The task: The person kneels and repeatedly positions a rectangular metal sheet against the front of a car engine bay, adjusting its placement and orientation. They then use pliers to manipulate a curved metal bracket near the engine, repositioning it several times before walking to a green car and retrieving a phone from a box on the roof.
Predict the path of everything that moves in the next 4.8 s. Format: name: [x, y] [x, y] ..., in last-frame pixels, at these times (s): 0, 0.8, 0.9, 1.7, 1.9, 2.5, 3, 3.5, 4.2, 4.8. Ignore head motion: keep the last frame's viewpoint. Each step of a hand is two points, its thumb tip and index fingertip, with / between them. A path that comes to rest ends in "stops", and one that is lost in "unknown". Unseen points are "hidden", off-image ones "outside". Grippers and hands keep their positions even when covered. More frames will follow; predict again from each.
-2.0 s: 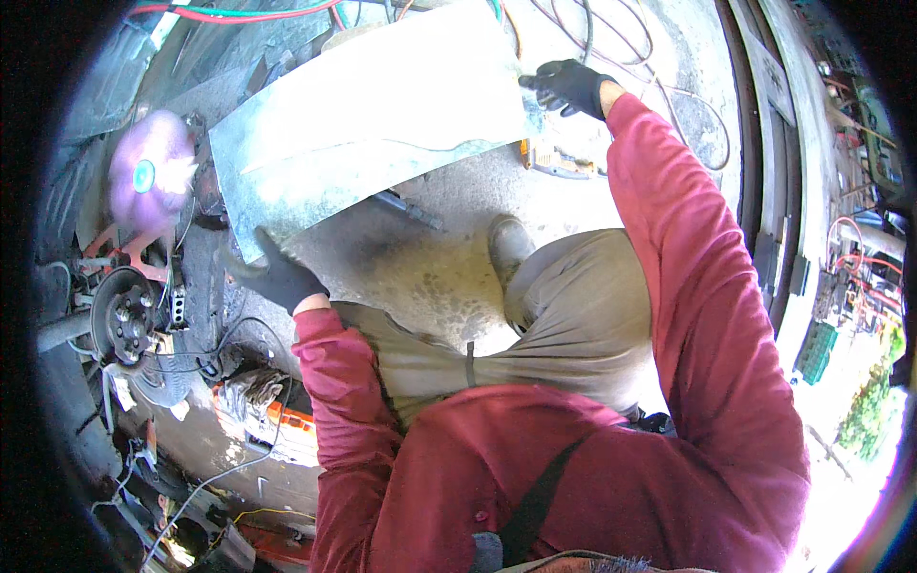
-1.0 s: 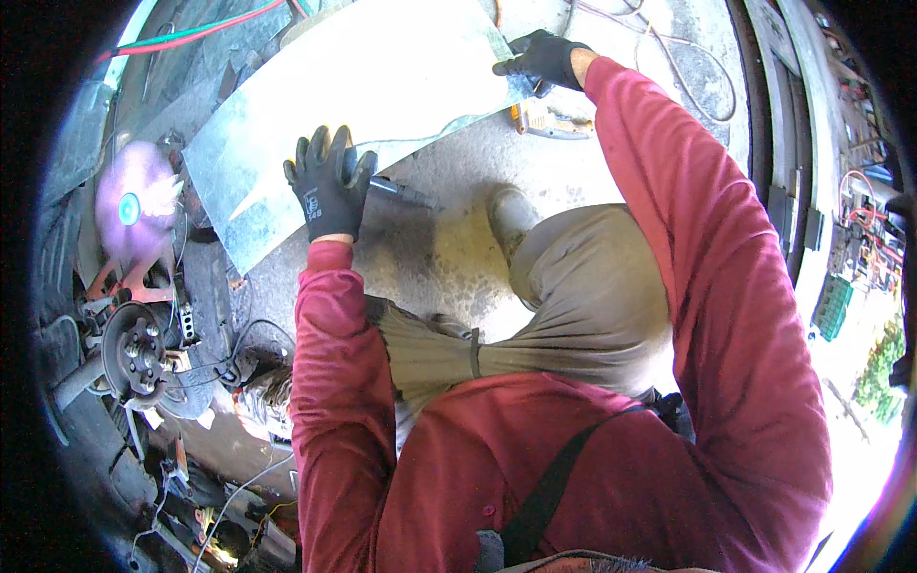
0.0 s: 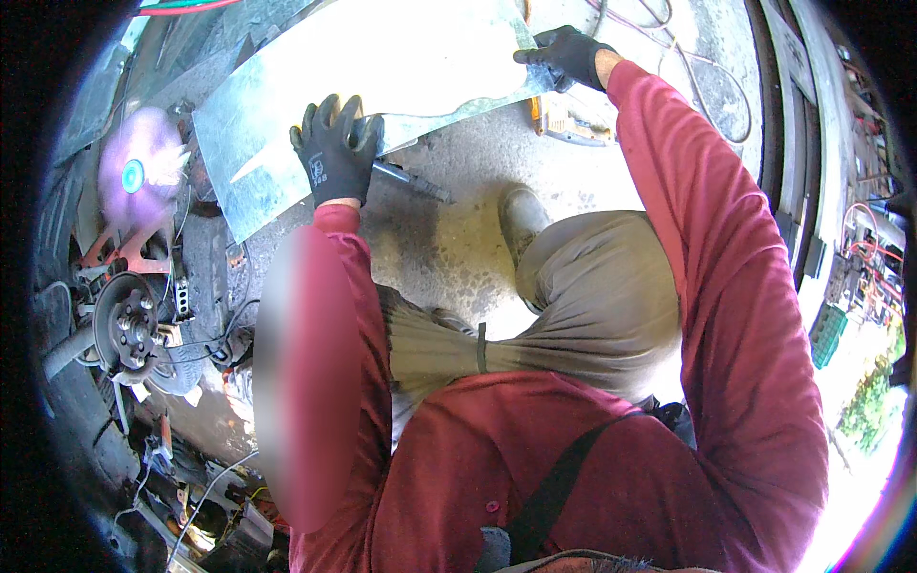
rectangular galvanized metal sheet: [367, 77] [356, 86] [357, 85] [360, 68] [362, 71] [339, 74] [336, 81] [337, 79] stops
tapered curved cardboard template: [421, 89] [409, 95] [409, 93] [418, 96] [418, 93] [405, 78] [401, 74] [397, 83] [403, 80] [406, 78]
right hand: [516, 58]/[529, 55] [519, 60]/[537, 66] [519, 62]/[536, 67] [509, 63]/[531, 72] [508, 62]/[524, 70] [488, 36]/[496, 40] [488, 26]/[496, 31] [489, 29]/[494, 36] stops

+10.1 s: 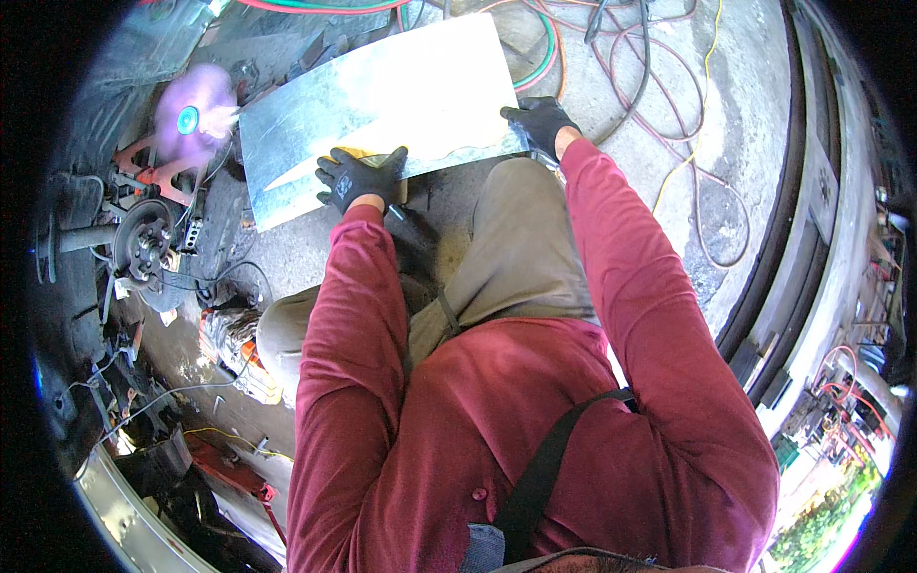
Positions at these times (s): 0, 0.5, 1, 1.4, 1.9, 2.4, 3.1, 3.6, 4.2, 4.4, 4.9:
rectangular galvanized metal sheet: [378, 109] [380, 108] [382, 108] [373, 110] [372, 111] [371, 110] [369, 112] [370, 111] [367, 112] [366, 112] [361, 118]
right hand: [502, 112]/[513, 113] [504, 112]/[516, 119] [504, 112]/[513, 122] [491, 113]/[508, 120] [490, 113]/[506, 122] [489, 116]/[502, 123] [485, 115]/[503, 122] [484, 116]/[503, 119] [487, 116]/[498, 124] stops

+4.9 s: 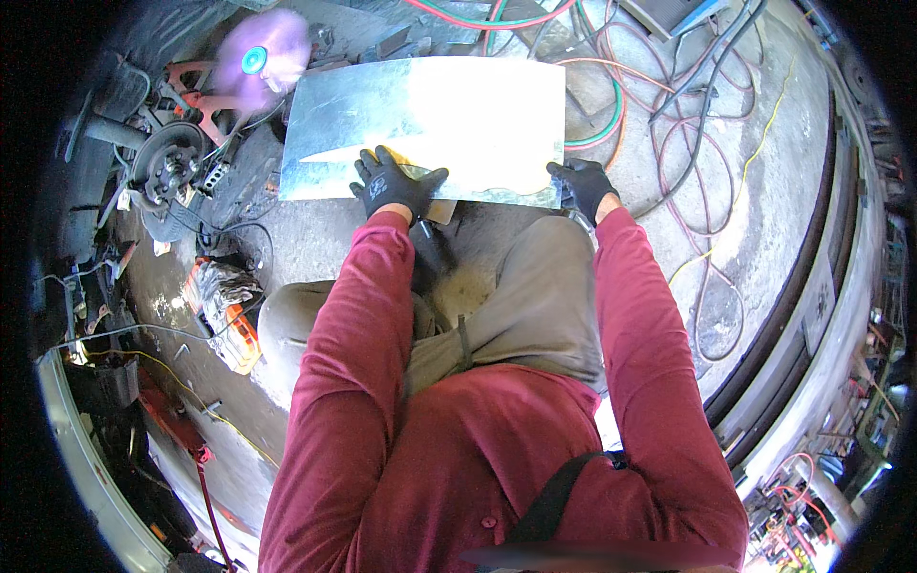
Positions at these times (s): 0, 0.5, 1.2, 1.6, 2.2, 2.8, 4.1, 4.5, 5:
right hand: [550, 166]/[550, 172] [551, 166]/[553, 171] [554, 164]/[553, 169] [554, 164]/[556, 171] [548, 164]/[555, 171] [548, 167]/[562, 170] [543, 165]/[570, 159] [544, 165]/[574, 159] [545, 167]/[566, 161]

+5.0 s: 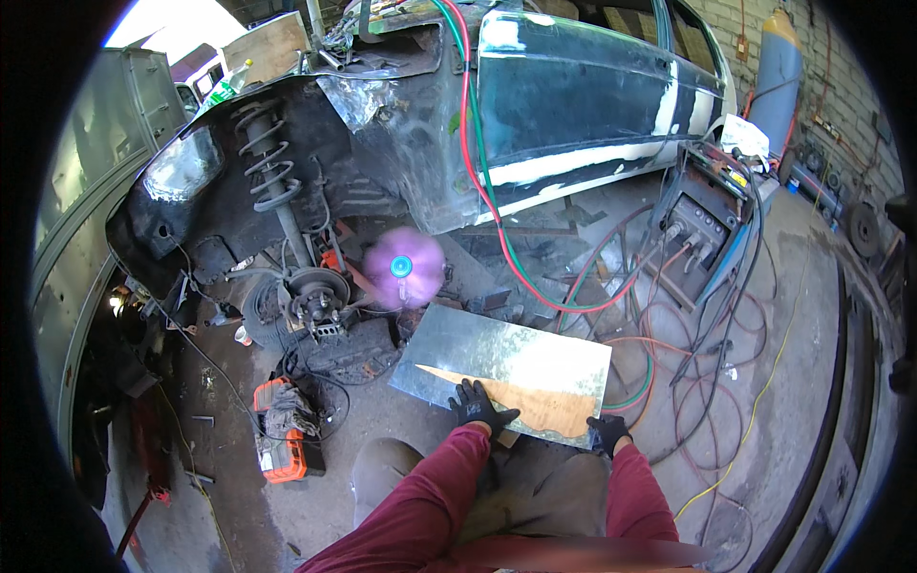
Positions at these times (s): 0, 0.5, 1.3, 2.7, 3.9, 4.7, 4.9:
rectangular galvanized metal sheet: [503, 370] [503, 370] [504, 373] [512, 377] [525, 393] [505, 397] [505, 397]
tapered curved cardboard template: [529, 403] [527, 403] [525, 405] [535, 403] [561, 418] [521, 411] [521, 411]
right hand: [586, 423]/[602, 420] [585, 421]/[607, 419] [585, 421]/[605, 421] [597, 416]/[592, 418] [634, 419]/[636, 416] [659, 407]/[671, 393] [620, 417]/[630, 400]

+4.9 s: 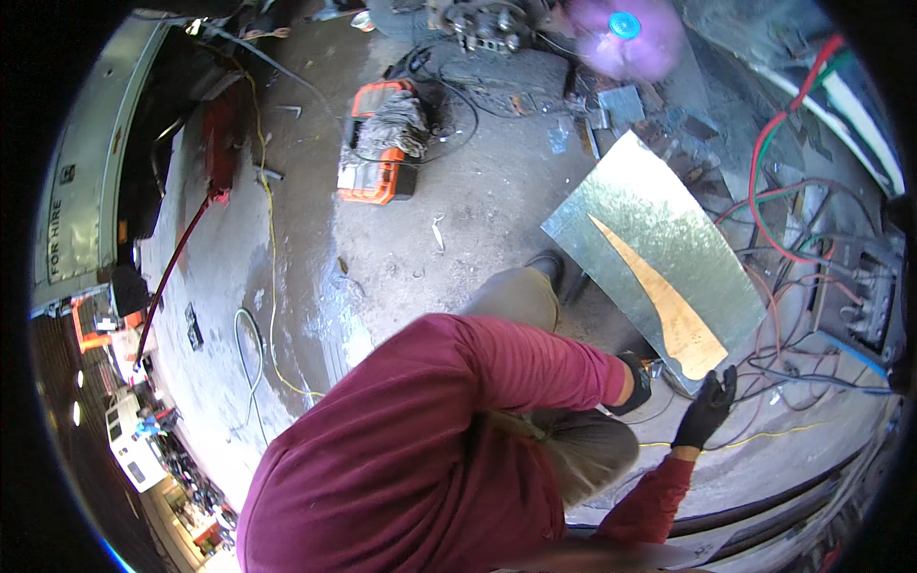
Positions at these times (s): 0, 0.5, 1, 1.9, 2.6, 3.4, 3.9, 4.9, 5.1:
left hand: [616, 404]/[614, 398] [557, 387]/[564, 370] [332, 369]/[331, 371] [307, 170]/[319, 164] unknown
right hand: [710, 377]/[727, 368] [664, 450]/[684, 419] outside/[592, 562] [808, 25]/[769, 12] unknown

